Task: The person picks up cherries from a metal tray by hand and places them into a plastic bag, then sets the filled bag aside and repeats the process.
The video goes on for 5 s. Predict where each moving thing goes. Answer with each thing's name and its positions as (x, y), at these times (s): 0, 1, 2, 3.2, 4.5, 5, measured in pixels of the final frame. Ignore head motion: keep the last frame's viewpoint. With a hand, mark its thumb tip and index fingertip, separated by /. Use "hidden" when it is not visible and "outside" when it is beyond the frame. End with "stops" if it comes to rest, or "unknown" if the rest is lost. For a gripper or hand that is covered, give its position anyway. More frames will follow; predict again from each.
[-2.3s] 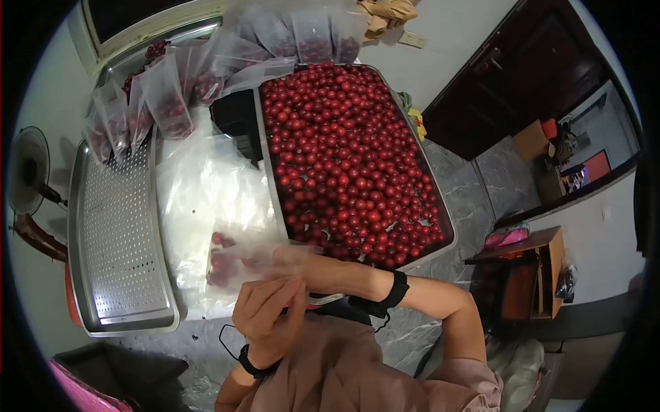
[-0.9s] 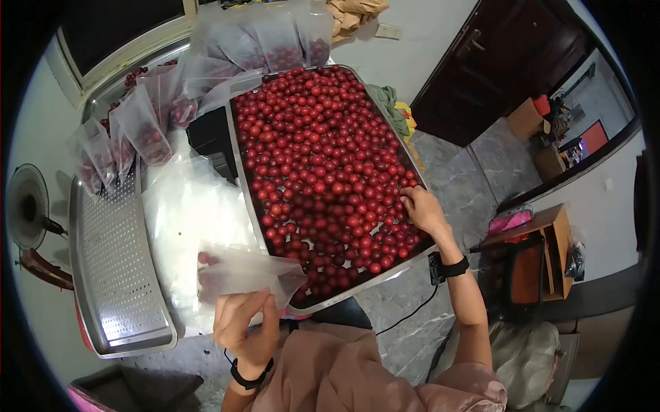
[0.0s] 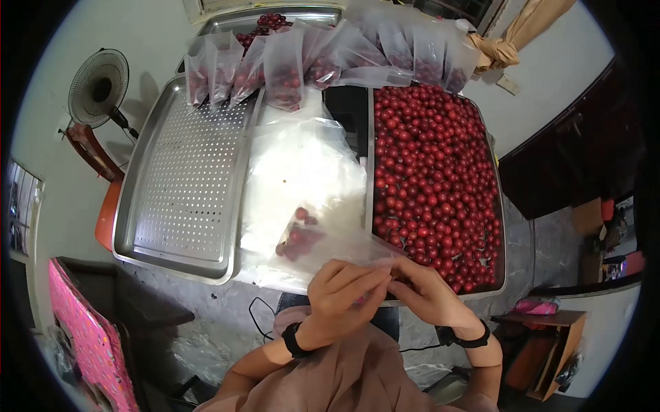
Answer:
clear plastic bag with cherries: (332, 247) (322, 247) (336, 250) (370, 249) (388, 256) (387, 256)
left hand: (378, 279)/(384, 271) (380, 280)/(384, 274) (372, 281)/(377, 274) (376, 296)/(371, 273) (375, 287)/(375, 287) (374, 289)/(377, 286)
right hand: (391, 287)/(380, 267) (362, 269)/(344, 255) (355, 248)/(331, 242) (383, 283)/(386, 265) (496, 232)/(502, 217) (497, 238)/(503, 228)

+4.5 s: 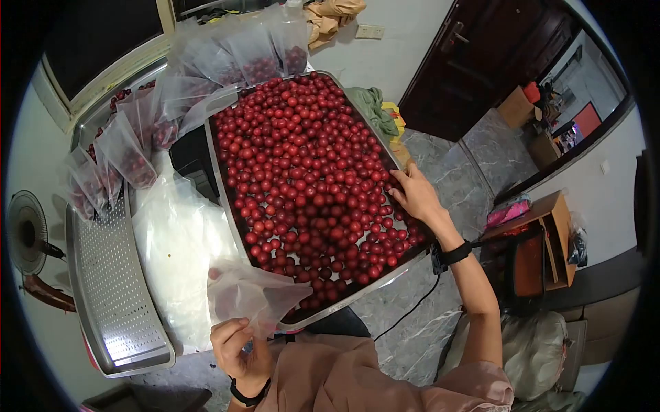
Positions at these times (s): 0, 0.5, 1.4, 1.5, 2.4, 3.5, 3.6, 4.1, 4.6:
clear plastic bag with cherries: (251, 295) (249, 295) (239, 296) (236, 298) (227, 305) (244, 305) (246, 305) (253, 303) (255, 303)
red cherry: hidden hidden hidden (393, 186) (286, 316) hidden hidden hidden hidden
left hand: (258, 325)/(246, 330) (258, 327)/(246, 330) (261, 328)/(249, 328) (264, 329)/(250, 328) (277, 335)/(270, 337) (287, 341)/(285, 346) (287, 339)/(284, 345) (280, 336)/(276, 343) (282, 335)/(278, 341)
right hand: (395, 190)/(395, 171) (399, 196)/(400, 183) (390, 193)/(397, 184) (392, 193)/(397, 180) (299, 326)/(275, 303) (282, 327)/(254, 317) (304, 320)/(284, 314) (373, 208)/(363, 182) (380, 223)/(380, 205)

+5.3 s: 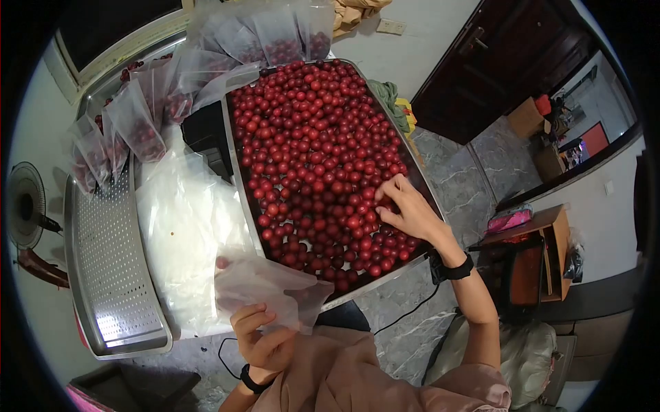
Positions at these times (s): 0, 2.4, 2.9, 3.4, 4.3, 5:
right hand: (381, 211)/(381, 194) (383, 225)/(376, 208) (393, 233)/(395, 215) (411, 201)/(410, 194) (383, 201)/(376, 182) (379, 207)/(383, 192)

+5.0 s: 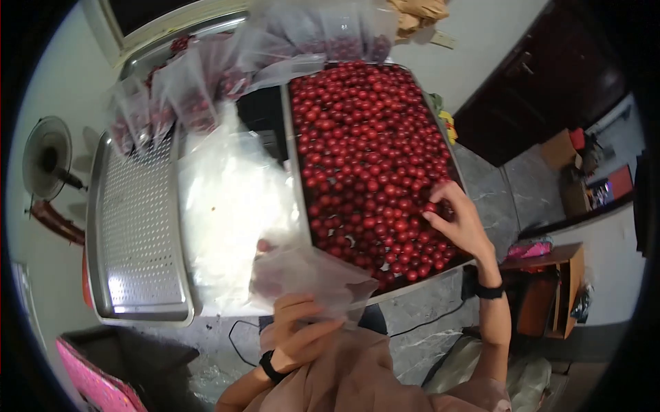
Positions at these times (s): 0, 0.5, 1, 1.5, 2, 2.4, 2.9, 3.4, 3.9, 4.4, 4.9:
clear plastic bag with cherries: (307, 279) (291, 281) (288, 278) (304, 276) (314, 267) stops
red cherry: (431, 207) (354, 304) hidden hidden hidden hidden hidden hidden hidden hidden hidden
red cherry: hidden hidden hidden hidden hidden hidden hidden hidden hidden (414, 206) (426, 212)
left hand: (336, 319)/(335, 319) (334, 320)/(335, 320) (334, 322)/(338, 322) (333, 322)/(338, 328) (326, 304)/(324, 316) (323, 306)/(320, 318) (325, 310)/(319, 320) (317, 312)/(318, 319) stops
right hand: (430, 215)/(436, 201) (362, 317)/(346, 294) (328, 308)/(303, 287) (289, 281)/(269, 271) (398, 293)/(377, 285) (437, 205)/(434, 184) (432, 207)/(434, 192) (450, 211)/(454, 198) (427, 214)/(421, 195) (419, 217)/(414, 201) (432, 215)/(419, 206)

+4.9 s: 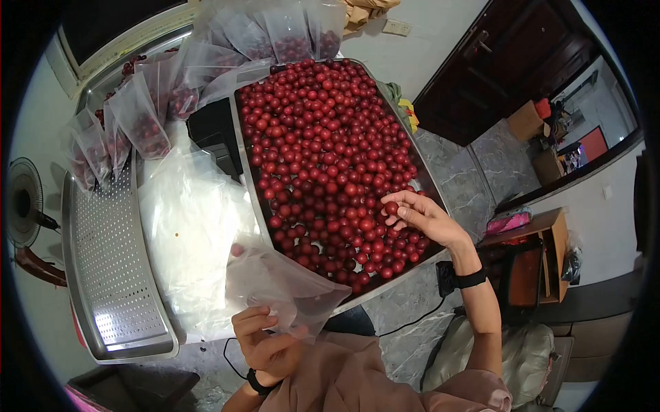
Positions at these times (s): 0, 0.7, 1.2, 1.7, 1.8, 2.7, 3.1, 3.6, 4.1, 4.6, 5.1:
clear plastic bag with cherries: (280, 285) (266, 288) (271, 283) (264, 282) (265, 282) (271, 287) (259, 287) (254, 285) (240, 287) (235, 281) (241, 278)
red cherry: (391, 208) (325, 304) (331, 295) hidden hidden hidden hidden hidden hidden hidden hidden
left hand: (291, 331)/(294, 338) (312, 330)/(313, 331) (317, 325)/(316, 328) (318, 327)/(317, 333) (315, 332)/(317, 333) (301, 327)/(297, 335) (263, 323)/(258, 332) (247, 313)/(238, 329) (232, 316)/(223, 326) (225, 318)/(215, 323) (234, 307)/(221, 323)
right hand: (397, 210)/(383, 202) (343, 313)/(313, 285) (340, 304)/(320, 280) (287, 304)/(266, 286) (274, 288)/(256, 275) (358, 231)/(348, 209) (355, 242)/(352, 217) (396, 251)/(389, 239) (344, 247)/(339, 220) (352, 272)/(346, 248) (360, 221)/(348, 204)

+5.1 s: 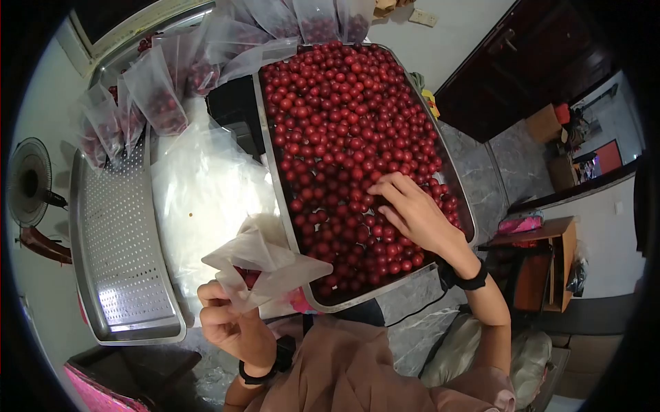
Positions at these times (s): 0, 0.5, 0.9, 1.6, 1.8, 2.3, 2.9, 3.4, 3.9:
clear plastic bag with cherries: (262, 266) (263, 266) (265, 269) (273, 272) (273, 271) (275, 280) (294, 276) (298, 277) (300, 278)
red cherry: hidden hidden hidden (375, 176) (379, 181) (331, 309) (349, 292) hidden hidden
left hand: (252, 297)/(237, 313) (249, 297)/(235, 311) (246, 303)/(237, 311) (265, 301)/(254, 319) (273, 310)/(258, 324) (326, 320)/(321, 325) (329, 326)/(332, 333) (329, 330)/(333, 337) (327, 323)/(326, 331)
right hand: (386, 211)/(375, 193) (375, 209)/(366, 195) (401, 224)/(401, 212) (375, 186)/(384, 168) (380, 189)/(389, 173) (349, 321)/(318, 292) (363, 306)/(333, 280) (297, 289)/(278, 274) (403, 262)/(390, 255)

